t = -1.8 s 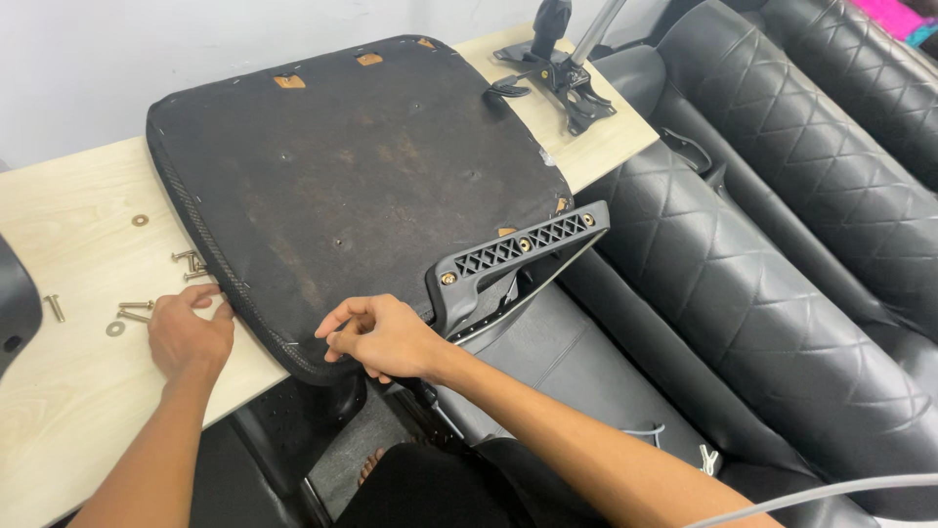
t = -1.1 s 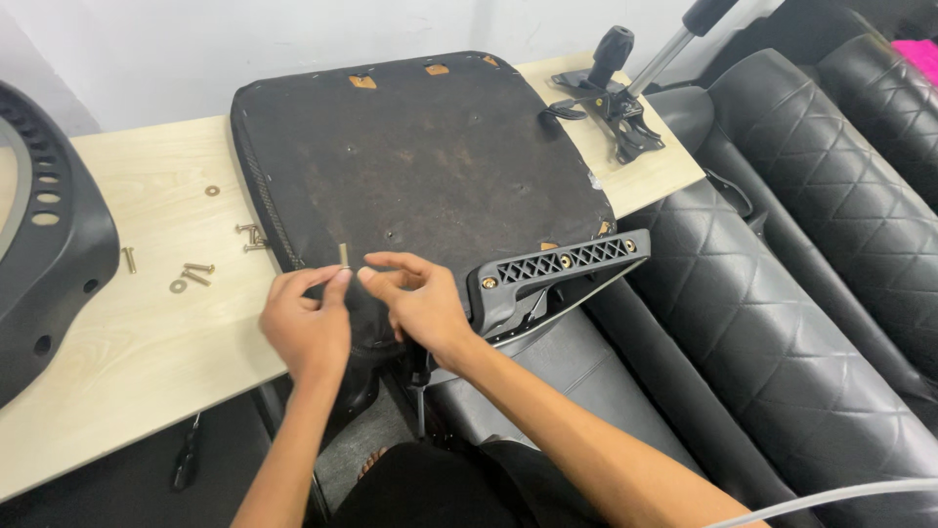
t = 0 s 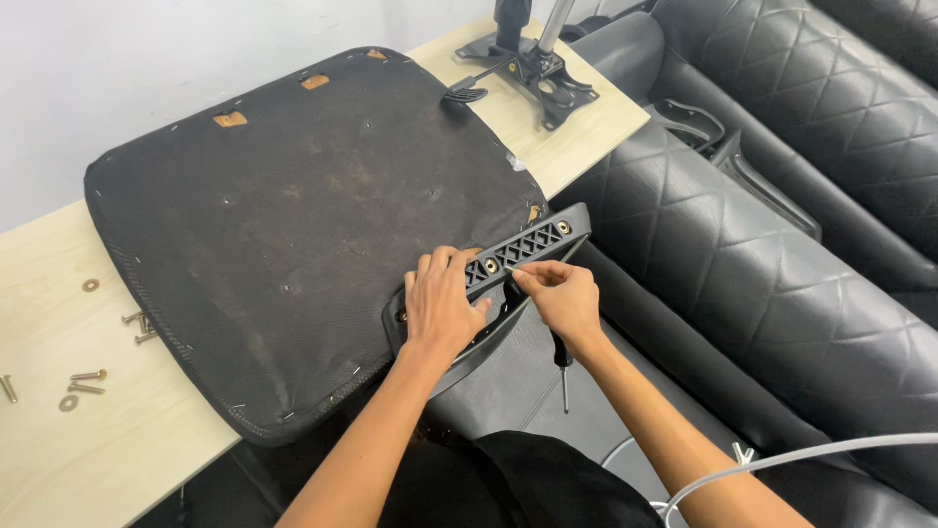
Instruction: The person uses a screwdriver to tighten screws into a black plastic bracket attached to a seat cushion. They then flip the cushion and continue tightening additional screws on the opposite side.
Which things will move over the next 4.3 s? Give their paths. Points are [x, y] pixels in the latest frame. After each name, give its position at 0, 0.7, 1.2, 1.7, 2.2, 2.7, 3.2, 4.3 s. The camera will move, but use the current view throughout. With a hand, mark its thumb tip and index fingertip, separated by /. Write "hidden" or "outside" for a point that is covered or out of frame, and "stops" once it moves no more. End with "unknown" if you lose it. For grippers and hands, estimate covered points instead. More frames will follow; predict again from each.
black plastic armrest with lattice bracket: [491, 276] [492, 276] [494, 270] [497, 268] [494, 271] [489, 277] [477, 289] [480, 290]
black-handled screwdriver: [563, 359] [554, 339] [553, 334] [562, 339] [582, 336] [593, 339] [592, 332] [601, 338]
brass screw: [510, 268] [494, 266] [495, 270] [514, 265] [549, 275] [566, 285] [567, 275] hidden
left hand: [488, 303]/[474, 258] [488, 295]/[474, 255] [495, 294]/[474, 251] [495, 292]/[472, 253] [491, 299]/[464, 262] [484, 306]/[459, 268] [488, 296]/[482, 304] [529, 291]/[525, 310]
right hand: [519, 276]/[522, 274] [503, 270]/[502, 269] [505, 274]/[503, 272] [526, 270]/[522, 270] [556, 271]/[548, 276] [574, 279]/[566, 290] [572, 265]/[567, 282] [570, 269]/[566, 278]

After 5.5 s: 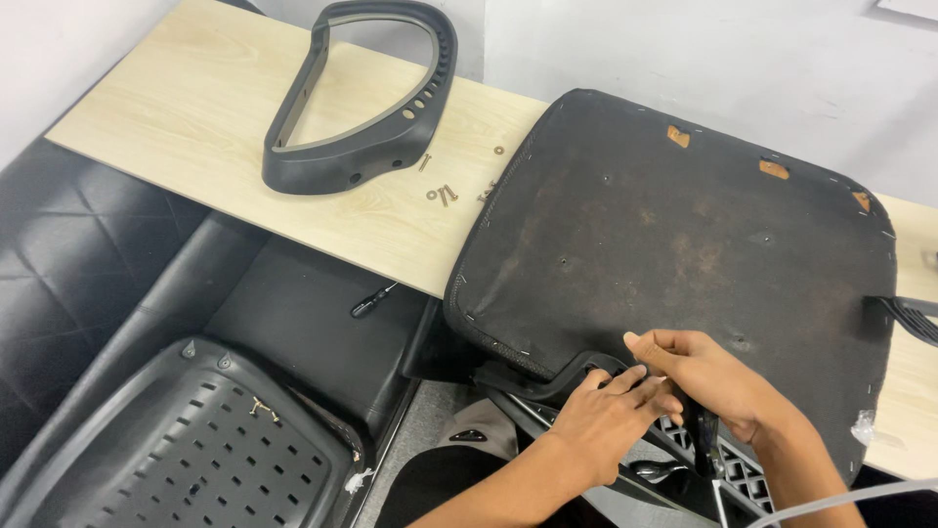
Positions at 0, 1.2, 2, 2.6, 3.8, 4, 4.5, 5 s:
black seat cushion: [677, 279] [672, 276] [687, 287] [671, 285] [706, 304] [742, 331] [762, 379] [807, 398]
black plastic armrest with lattice bracket: [652, 433] [689, 448] [703, 451] [691, 457] [713, 478] [720, 482] [751, 511] [758, 508]
black-handled screwdriver: [709, 455] hidden hidden outside outside outside outside outside
left hand: [608, 451]/[660, 397] [640, 449]/[657, 389] [617, 414]/[627, 356] outside [743, 457]/[798, 467] [790, 466]/[849, 467] [859, 491]/[914, 502] [859, 466]/[922, 476]
right hand: [624, 336]/[642, 377] [706, 500]/[743, 434] [731, 507]/[744, 441] outside/[795, 479] outside outside outside outside

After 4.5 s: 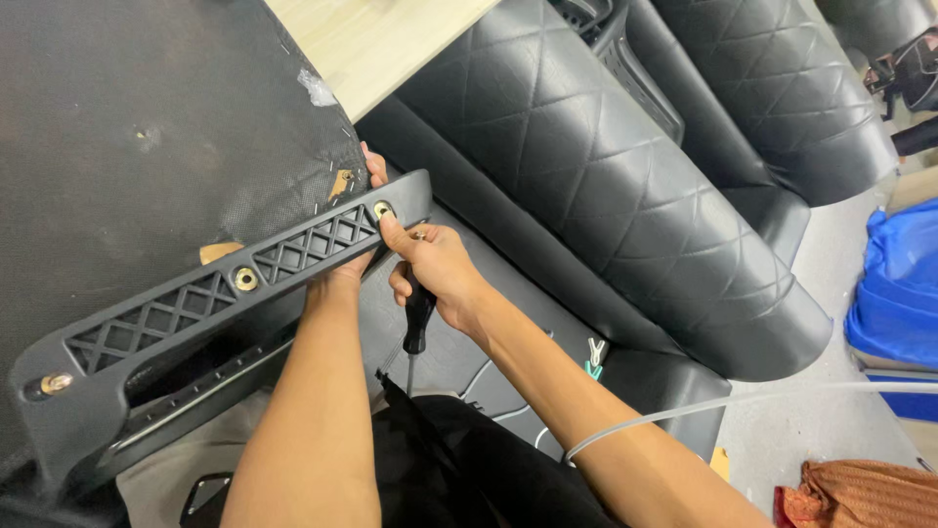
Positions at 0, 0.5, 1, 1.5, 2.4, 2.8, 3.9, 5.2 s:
black seat cushion: [95, 154] [174, 127] [139, 148] [91, 146] [94, 141] [68, 147] outside outside
black plastic armrest with lattice bracket: [248, 289] [237, 286] [237, 301] [233, 301] [222, 302] [210, 303] [253, 318] [230, 311]
black-handled screwdriver: [415, 331] [417, 324] [410, 327] [399, 319] [401, 325] [392, 326] [449, 172] hidden
left hand: [326, 164]/[347, 137] [311, 142]/[337, 108] [323, 144]/[344, 120] [321, 145]/[341, 128] [308, 137]/[324, 110] [301, 143]/[317, 117] [399, 263]/[378, 195] [447, 246]/[390, 189]
right hand: [383, 213]/[386, 252] [383, 222]/[398, 255] [375, 233]/[394, 262] [371, 230]/[380, 254] [365, 233]/[372, 250] [356, 230]/[363, 245] [285, 58]/[360, 118] [318, 97]/[333, 139]

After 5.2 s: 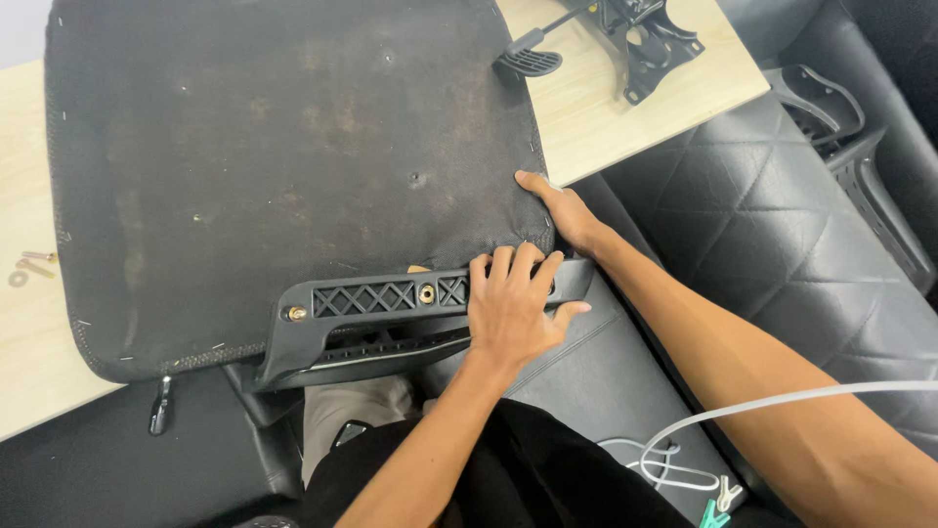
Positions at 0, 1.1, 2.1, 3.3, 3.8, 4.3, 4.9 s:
black seat cushion: [293, 158] [291, 161] [294, 155] [320, 177] stops
black plastic armrest with lattice bracket: [427, 304] [423, 300] [422, 295] [419, 302] [455, 311] stops
black-handled screwdriver: hidden hidden [599, 258] [591, 440] [572, 448] [565, 382] [567, 389]
left hand: [586, 307]/[556, 253] [578, 296]/[508, 212] [560, 298]/[513, 218] [540, 304]/[516, 239] [515, 400]/[523, 402] [468, 420]/[473, 406] [469, 375]/[461, 344]
right hand: [524, 175]/[522, 201] [524, 195]/[518, 216] [537, 180]/[545, 213] [567, 378]/[560, 379] [529, 394]/[531, 392] [517, 352]/[527, 338] [515, 349]/[522, 349]

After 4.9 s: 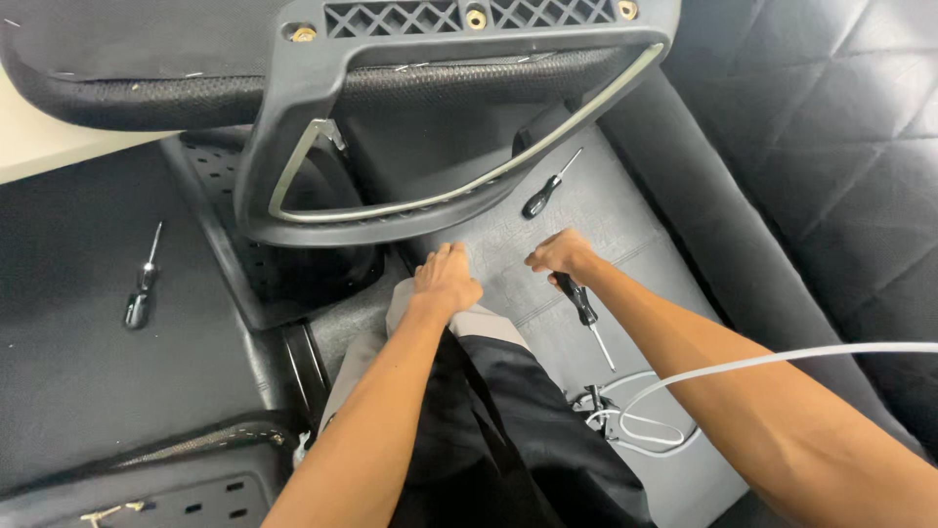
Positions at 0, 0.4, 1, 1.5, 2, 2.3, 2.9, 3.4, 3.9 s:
black plastic armrest with lattice bracket: [469, 51] [469, 51] [469, 51] [469, 51] outside outside outside outside outside
black-handled screwdriver: [583, 308] [579, 266] [582, 210] [585, 303] hidden hidden hidden hidden hidden
brass screw: hidden hidden hidden [539, 224] [560, 160] [580, 98] outside outside hidden
left hand: [462, 282]/[454, 248] [475, 244]/[469, 221] [505, 193]/[504, 166] [521, 233]/[527, 216] outside outside outside outside outside
right hand: [521, 257]/[529, 260] [522, 213]/[537, 204] [513, 161]/[501, 154] [542, 231]/[546, 239] outside outside outside outside outside

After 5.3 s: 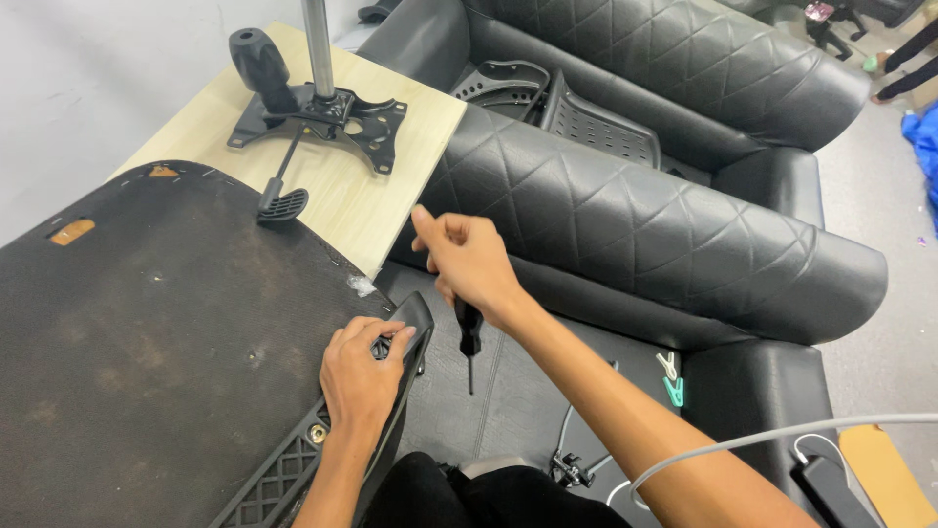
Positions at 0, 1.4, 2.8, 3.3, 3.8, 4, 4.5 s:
black plastic armrest with lattice bracket: [317, 440] [320, 442] [328, 433] [323, 435] [327, 433] [329, 432] [332, 427]
black-handled screwdriver: [469, 334] [412, 236] [413, 288] [422, 288] [420, 297] [426, 293] [415, 310]
left hand: [409, 331]/[399, 329] [403, 339]/[375, 319] [409, 341]/[388, 332] stops
right hand: [418, 213]/[423, 257] [397, 200]/[397, 197] [392, 290]/[415, 224] [406, 289]/[435, 227] [409, 293]/[434, 233] [410, 290]/[441, 229] [393, 306]/[412, 240]

